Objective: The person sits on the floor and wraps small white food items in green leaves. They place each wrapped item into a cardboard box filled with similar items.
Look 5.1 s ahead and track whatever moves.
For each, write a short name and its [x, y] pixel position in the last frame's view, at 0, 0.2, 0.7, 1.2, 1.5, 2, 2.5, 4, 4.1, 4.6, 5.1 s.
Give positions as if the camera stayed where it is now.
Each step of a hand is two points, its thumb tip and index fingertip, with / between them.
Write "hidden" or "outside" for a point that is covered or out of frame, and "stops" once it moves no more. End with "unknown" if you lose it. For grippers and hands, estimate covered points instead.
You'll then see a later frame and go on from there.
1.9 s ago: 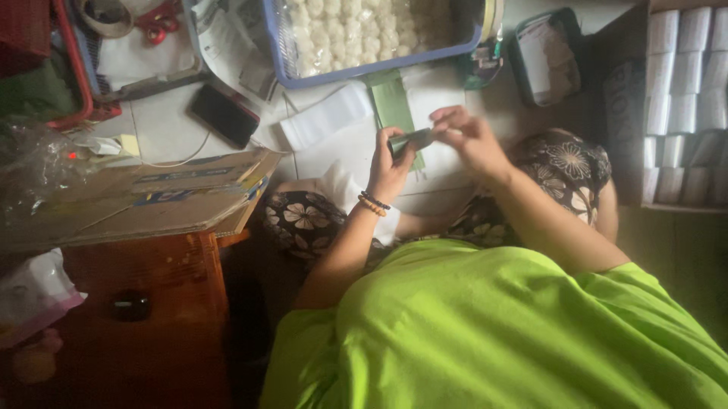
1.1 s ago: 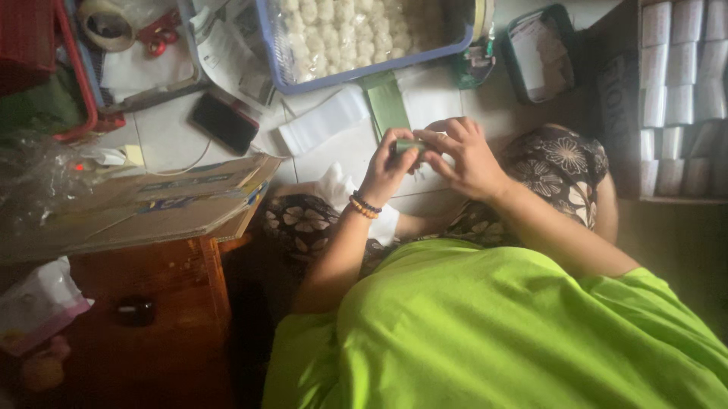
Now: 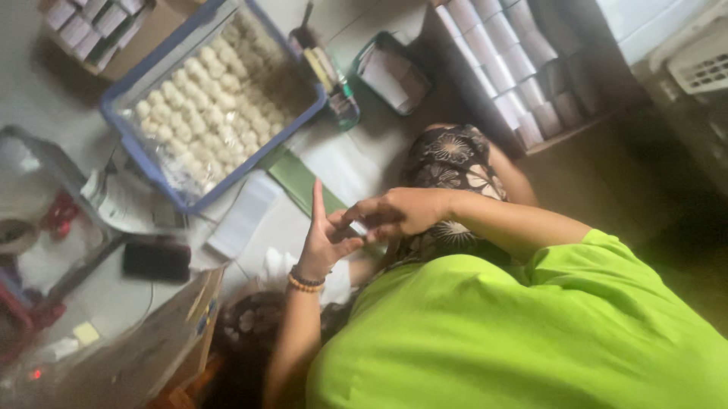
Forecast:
leaf-wrapped packet in glossy plastic: [357, 228] [389, 227] [523, 101] stops
clear plastic sheet: hidden hidden hidden [353, 171] [346, 158] [305, 169] [307, 131] [230, 96] [231, 92] [246, 139] [304, 199]
small white food ball: hidden hidden hidden hidden hidden hidden hidden [222, 95] [225, 93] [252, 134] [301, 202]
left hand: [360, 242]/[317, 183] [371, 231]/[344, 181] [353, 212]/[344, 189] [344, 216]/[328, 199] [346, 221]/[330, 202] [304, 191]/[295, 183] [287, 188]/[280, 182] [274, 185]/[253, 157] [276, 185]/[254, 156] [289, 169]/[271, 149] [277, 209]/[278, 182]
right hand: [373, 240]/[344, 219] [398, 209]/[394, 206] [527, 104]/[528, 108] [388, 131]/[382, 122] [320, 169]/[312, 147] [312, 161]/[310, 162] [311, 113]/[305, 114] [200, 90]/[195, 92] [212, 82]/[209, 89] [263, 129]/[247, 123] [311, 207]/[307, 186]

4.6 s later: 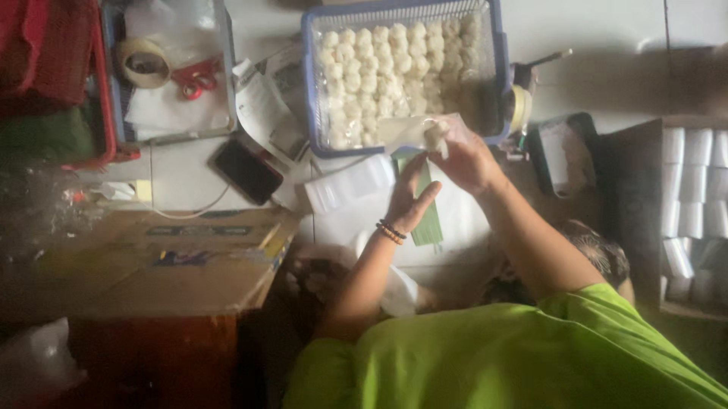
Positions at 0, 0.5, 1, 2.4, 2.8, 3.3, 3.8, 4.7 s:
clear plastic sheet: [419, 133] [421, 212] [420, 231] [424, 229] [434, 241] [430, 239] [433, 244] [434, 260]
small white food ball: [435, 135] [422, 216] [424, 245] [429, 244] [439, 259] [442, 254] [441, 260] [439, 270]
left hand: [433, 181]/[423, 151] [406, 211]/[414, 185] [413, 227]/[429, 213] [425, 235]/[432, 233] [433, 240]/[443, 241] [432, 242]/[436, 241] [421, 243]/[442, 233] [425, 256]/[435, 255]
right hand: [451, 139]/[436, 122] [428, 225]/[433, 203] [431, 266]/[426, 238] [457, 280]/[457, 233] [453, 249]/[451, 243] [445, 240]/[458, 228] [454, 275]/[440, 265] [449, 268]/[441, 254]

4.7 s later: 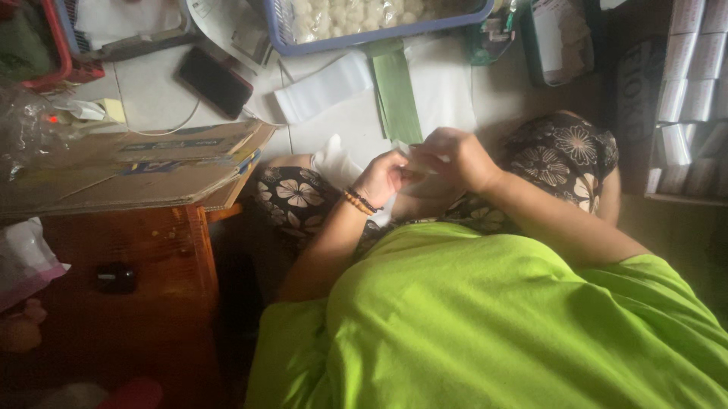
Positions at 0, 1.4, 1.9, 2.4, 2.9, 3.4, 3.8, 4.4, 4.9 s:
clear plastic sheet: [412, 162] [439, 118] [440, 116] [450, 109] [427, 113] [407, 108] [401, 116] hidden hidden
small white food ball: [414, 169] [442, 118] [443, 115] [453, 107] [431, 110] [411, 113] hidden hidden hidden
green leaf wrapper: [396, 94] [396, 94] [396, 94] [402, 88] [401, 86] [416, 111] [418, 124] [427, 107] [430, 108]
left hand: [402, 158]/[412, 157] [246, 34]/[248, 43] [285, 47]/[284, 46] [390, 90]/[380, 96] [383, 91]/[389, 84] [408, 107]/[407, 104] [401, 110]/[402, 107] [408, 112]/[414, 102] [407, 110]/[410, 114]
right hand: [422, 163]/[413, 148] [444, 126]/[440, 120] [446, 120]/[440, 115] [457, 111]/[450, 107] [435, 113]/[432, 101] [416, 115]/[419, 98] [431, 151]/[410, 135] [425, 119]/[435, 126] [426, 138]/[424, 112]

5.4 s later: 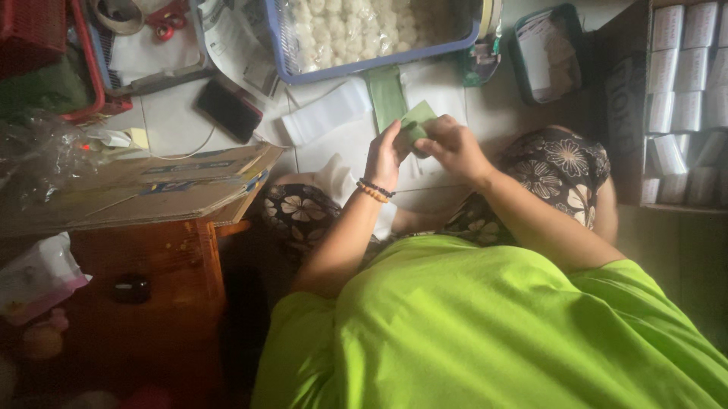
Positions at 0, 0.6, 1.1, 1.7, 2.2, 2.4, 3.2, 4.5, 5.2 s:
green leaf wrapper: [415, 127] [410, 142] [420, 133] [415, 114] [422, 92] [422, 99] [365, 89] [384, 99] [381, 94]
clear outer plastic wrapper: hidden [327, 110] [338, 105] [338, 103] [327, 92] [334, 99] [319, 113] [330, 113] [351, 95]
left hand: [396, 124]/[407, 122] [417, 143]/[413, 135] [355, 92]/[344, 94] [347, 105]/[346, 102] [323, 94]/[325, 92] [321, 93]/[322, 90] [348, 99]/[350, 101] [361, 111]/[361, 113] [349, 99]/[347, 93]
right hand: [418, 144]/[417, 129] [422, 147]/[421, 136] [430, 136]/[425, 133] [422, 113]/[419, 112] [426, 93]/[425, 90] [427, 100]/[428, 94] [369, 82]/[368, 84] [386, 95]/[383, 95] [389, 94]/[387, 88]

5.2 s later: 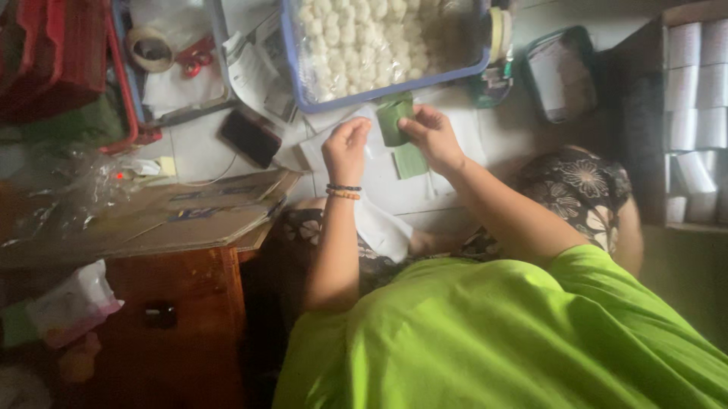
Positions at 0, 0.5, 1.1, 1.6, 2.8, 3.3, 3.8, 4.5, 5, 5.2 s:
green leaf wrapper: [396, 123] [408, 125] [406, 127] [412, 141] [422, 157] [419, 152] [426, 131] [422, 137] [412, 133] [409, 129]
clear outer plastic wrapper: [366, 123] [404, 119] [403, 121] [414, 136] [435, 150] [432, 146] [443, 116] [431, 126] [422, 117] [417, 113]
small printed paper label: hidden hidden hidden hidden [560, 72] [570, 74] [436, 134] [429, 136] [442, 125] [433, 122]
left hand: [365, 126]/[363, 120] [406, 136]/[389, 117] [405, 139]/[388, 122] [414, 147]/[413, 134] [419, 158]/[412, 139] [416, 153]/[406, 132] [430, 138]/[418, 115] [423, 139]/[412, 120] [415, 133]/[395, 107] [414, 132]/[393, 104]
right hand: [403, 120]/[401, 114] [419, 127]/[415, 119] [420, 129]/[416, 124] [423, 144]/[420, 138] [550, 83]/[558, 80] [573, 75]/[580, 61] [437, 143]/[444, 136] [444, 147]/[445, 138] [464, 116]/[458, 115] [443, 119]/[447, 113]

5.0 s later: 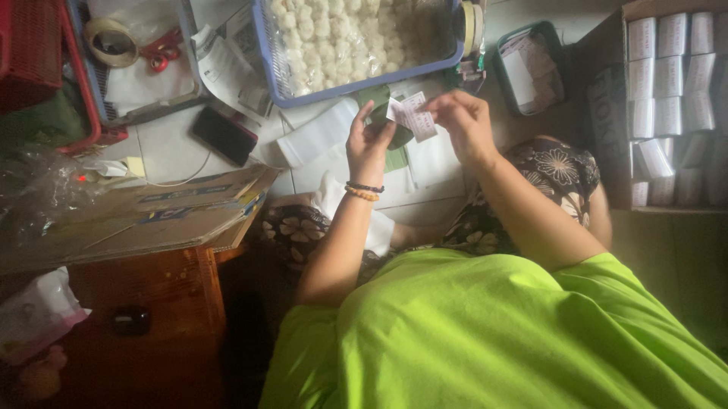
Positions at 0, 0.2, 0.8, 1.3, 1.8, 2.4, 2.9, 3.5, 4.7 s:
green leaf wrapper: [390, 126] [386, 121] [388, 118] [389, 117] [392, 115] [391, 121] [393, 130] [399, 119] [400, 140]
clear outer plastic wrapper: [399, 110] [394, 105] [398, 97] [401, 96] [407, 95] [399, 100] [411, 102] [407, 117] [402, 138]
small printed paper label: [419, 117] [410, 114] [401, 114] [408, 113] [399, 116] [396, 120] [398, 124] hidden hidden
left hand: [393, 125]/[372, 101] [392, 125]/[370, 96] [388, 123]/[365, 97] [390, 123]/[365, 94] [394, 125]/[368, 93] [400, 132]/[380, 103] [382, 128]/[399, 112] [393, 134]/[389, 113] [414, 135]/[404, 125]
right hand: [440, 107]/[434, 106] [419, 112]/[423, 106] [410, 110]/[417, 93] [418, 116]/[424, 100] [411, 126]/[417, 112] [410, 134]/[412, 125] [397, 153]/[408, 129] [415, 130]/[409, 104] [423, 119]/[418, 103]

